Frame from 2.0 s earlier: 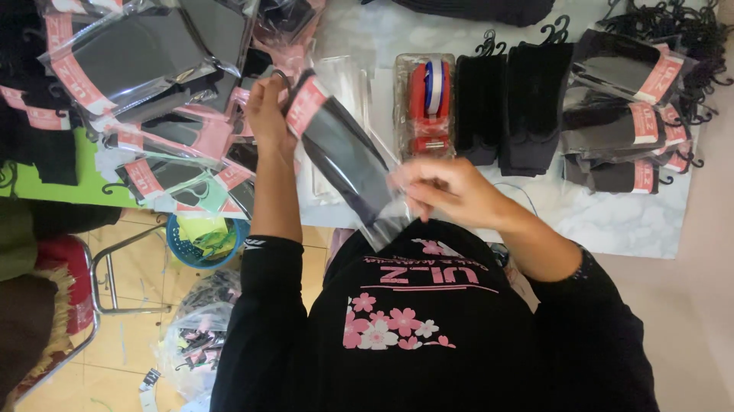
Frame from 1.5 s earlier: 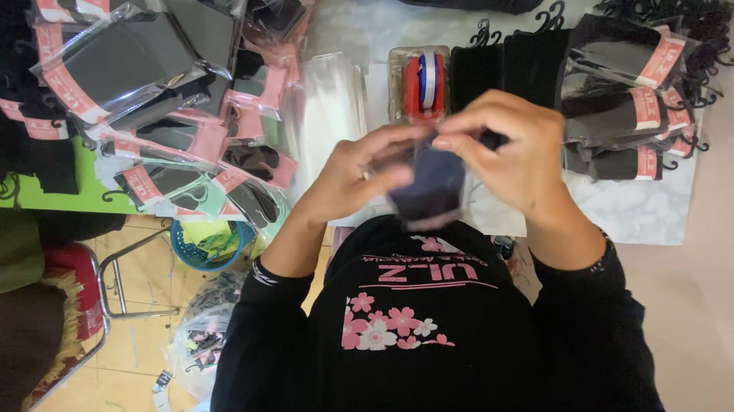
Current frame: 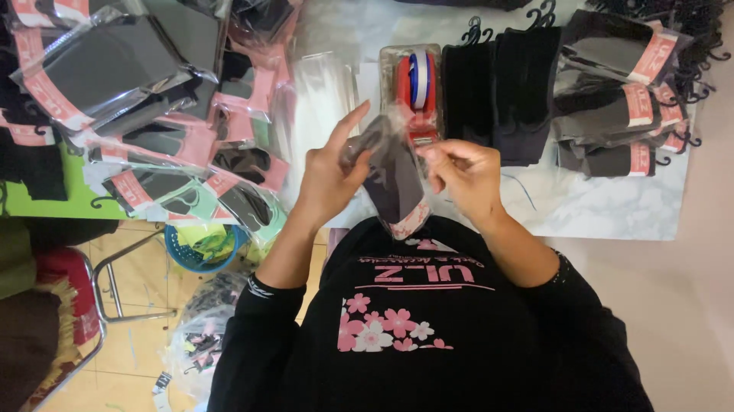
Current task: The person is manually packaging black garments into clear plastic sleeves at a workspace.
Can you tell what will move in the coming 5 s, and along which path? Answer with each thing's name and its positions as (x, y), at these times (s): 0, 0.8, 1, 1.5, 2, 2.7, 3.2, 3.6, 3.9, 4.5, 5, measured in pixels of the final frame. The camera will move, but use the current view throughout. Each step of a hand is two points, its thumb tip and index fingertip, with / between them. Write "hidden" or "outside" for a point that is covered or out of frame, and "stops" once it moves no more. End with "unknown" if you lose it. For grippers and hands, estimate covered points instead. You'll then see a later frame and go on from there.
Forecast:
black socks packed in clear sleeve: (392, 172) (90, 23) stops
black socks with hook: (524, 94) (524, 94) (524, 94) (524, 88) (635, 79) (417, 155) (428, 188) (402, 185) (395, 185) (369, 181) (384, 177)
pink floral paper label band: hidden hidden hidden (364, 119) (374, 119) (409, 152) (428, 186) (414, 183) (401, 184) (373, 179) (391, 175)
left hand: (364, 159)/(364, 112) (320, 122)/(290, 91) (383, 148)/(362, 138) (362, 144)/(359, 129) (365, 131)/(363, 121) (396, 150)/(395, 130) (425, 190)/(418, 184) (411, 174)/(405, 170) (404, 178)/(397, 174) (367, 180)/(362, 172) (381, 182)/(379, 181)
right hand: (426, 149)/(418, 152) (530, 53)/(542, 51) (521, 57)/(548, 25) (529, 65)/(554, 43) (651, 103)/(693, 110) (427, 199)/(413, 201) (446, 146)/(452, 149) (420, 177)/(412, 170) (411, 198)/(397, 178) (419, 155)/(419, 156) (390, 185)/(412, 176)

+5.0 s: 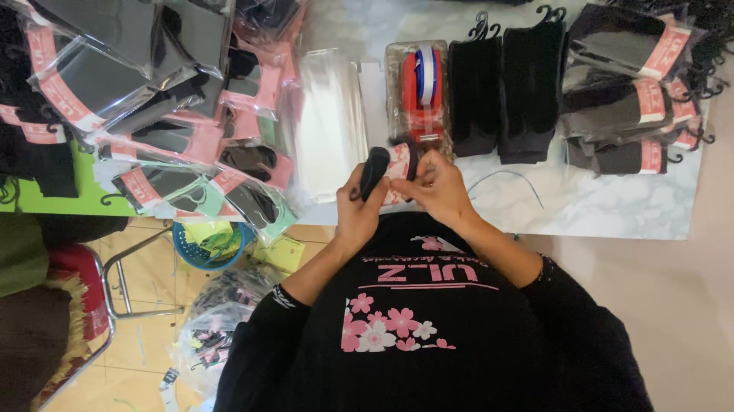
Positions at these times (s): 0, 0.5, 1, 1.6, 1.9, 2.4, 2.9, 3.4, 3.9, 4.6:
black socks with hook: (388, 174) (383, 159) (392, 145) (406, 169) (411, 175) (423, 170) (421, 194) (416, 193) (419, 193) (389, 139)
pink floral paper label band: (396, 173) (383, 159) (401, 145) (405, 155) (407, 161) (421, 158) (418, 189) (413, 179) (415, 187) (396, 196)
clear plastic sleeve: hidden hidden (329, 119) (321, 123) (316, 121) (320, 117) (323, 121) (323, 117) (409, 132) (396, 213)
left hand: (386, 180)/(383, 180) (373, 156)/(369, 150) (376, 178)/(373, 138) (297, 155)/(287, 150) (293, 148)/(290, 151) (317, 126)/(318, 132) (354, 108)/(355, 122) (386, 143)/(365, 101) (425, 187)/(427, 159) (393, 194)/(407, 162)
right hand: (394, 183)/(416, 174) (383, 194)/(399, 159) (399, 168)/(407, 145) (412, 160)/(424, 155) (413, 158)/(421, 152) (432, 154)/(436, 133) (429, 185)/(433, 150) (424, 174)/(441, 143) (410, 180)/(421, 137) (403, 210)/(398, 185)

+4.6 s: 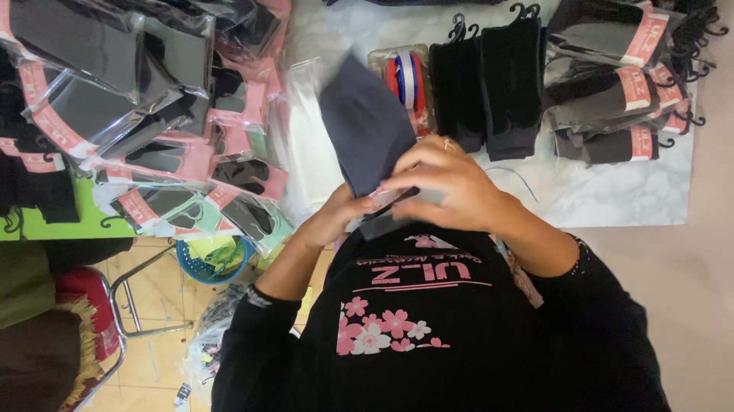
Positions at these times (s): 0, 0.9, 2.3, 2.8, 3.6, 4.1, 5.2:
black socks with hook: (374, 143) (383, 135) (393, 204) (346, 182) (399, 194) (338, 163) (206, 91)
pink floral paper label band: (384, 198) hidden (395, 182) (308, 137) (412, 232) (356, 199) hidden
clear plastic sleeve: (384, 215) (383, 146) (393, 208) (349, 185) (398, 189) (338, 161) (206, 91)
left hand: (382, 197)/(395, 164) (392, 209)/(387, 158) (401, 128)/(402, 124) (284, 104)/(291, 111) (353, 156)/(375, 145) (301, 151)/(317, 153) (151, 178)/(151, 161)
right hand: (390, 212)/(384, 188) (389, 128)/(382, 134) (410, 123)/(409, 130) (402, 216)/(376, 202) (416, 130)/(414, 119) (415, 137)/(421, 126) (387, 147)/(414, 145)

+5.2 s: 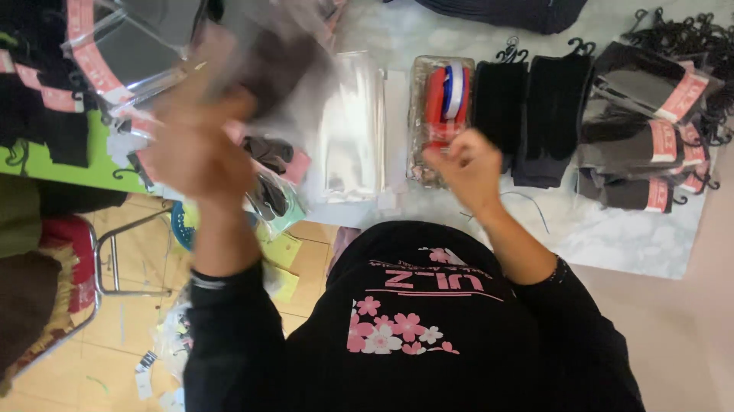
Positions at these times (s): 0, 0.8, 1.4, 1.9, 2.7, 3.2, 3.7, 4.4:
black socks with hook: (270, 63) outside outside outside outside outside outside hidden
clear plastic sleeve: (270, 63) outside outside outside outside outside outside hidden
black socks with hook: (499, 109) (499, 109) (536, 99) (620, 127) outside (549, 169) (563, 204) (496, 210)
pink floral paper label band: hidden hidden (390, 138) (388, 138) (478, 150) (465, 174) (480, 197) (444, 202)
left hand: (197, 139)/(199, 122) (403, 145)/(388, 141) (391, 138)/(390, 139) (394, 141)/(381, 143) (486, 154)/(481, 136) (456, 155)/(447, 153) (479, 188)/(466, 202) (440, 194)/(438, 194)
right hand: (424, 153)/(451, 157) (504, 81)/(507, 71) (498, 97)/(514, 86) (532, 129)/(551, 117) (544, 196)/(554, 176) (477, 223)/(464, 226) (507, 152)/(520, 141) (463, 208)/(454, 203)

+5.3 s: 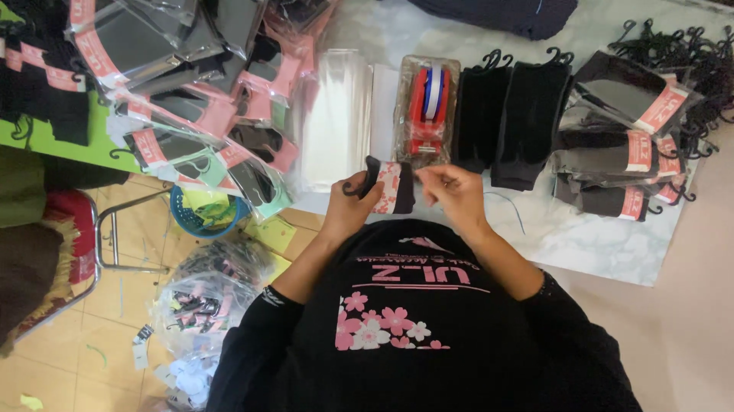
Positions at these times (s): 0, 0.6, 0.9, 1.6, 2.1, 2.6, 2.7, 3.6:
black socks with hook: (388, 187) (444, 149) (448, 161) (438, 161) (452, 173) (432, 182) (427, 187) (445, 171)
pink floral paper label band: (388, 187) (457, 145) (451, 141) (440, 144) (453, 156) (433, 162) (425, 169) (445, 153)
clear plastic sleeve: hidden (341, 121) (328, 123) (324, 117) (325, 100) (423, 100) (420, 105) (444, 100)
left hand: (380, 186)/(374, 194) (374, 141)/(370, 119) (308, 134)/(293, 128) (326, 131)/(314, 130) (320, 89)/(319, 96) (401, 131)/(375, 80) (398, 129)/(384, 82) (450, 143)/(460, 106)
right hand: (419, 177)/(419, 171) (444, 144)/(452, 132) (451, 147)/(463, 141) (445, 147)/(453, 137) (459, 159)/(493, 118) (444, 161)/(465, 146) (437, 166)/(455, 153) (445, 151)/(453, 142)

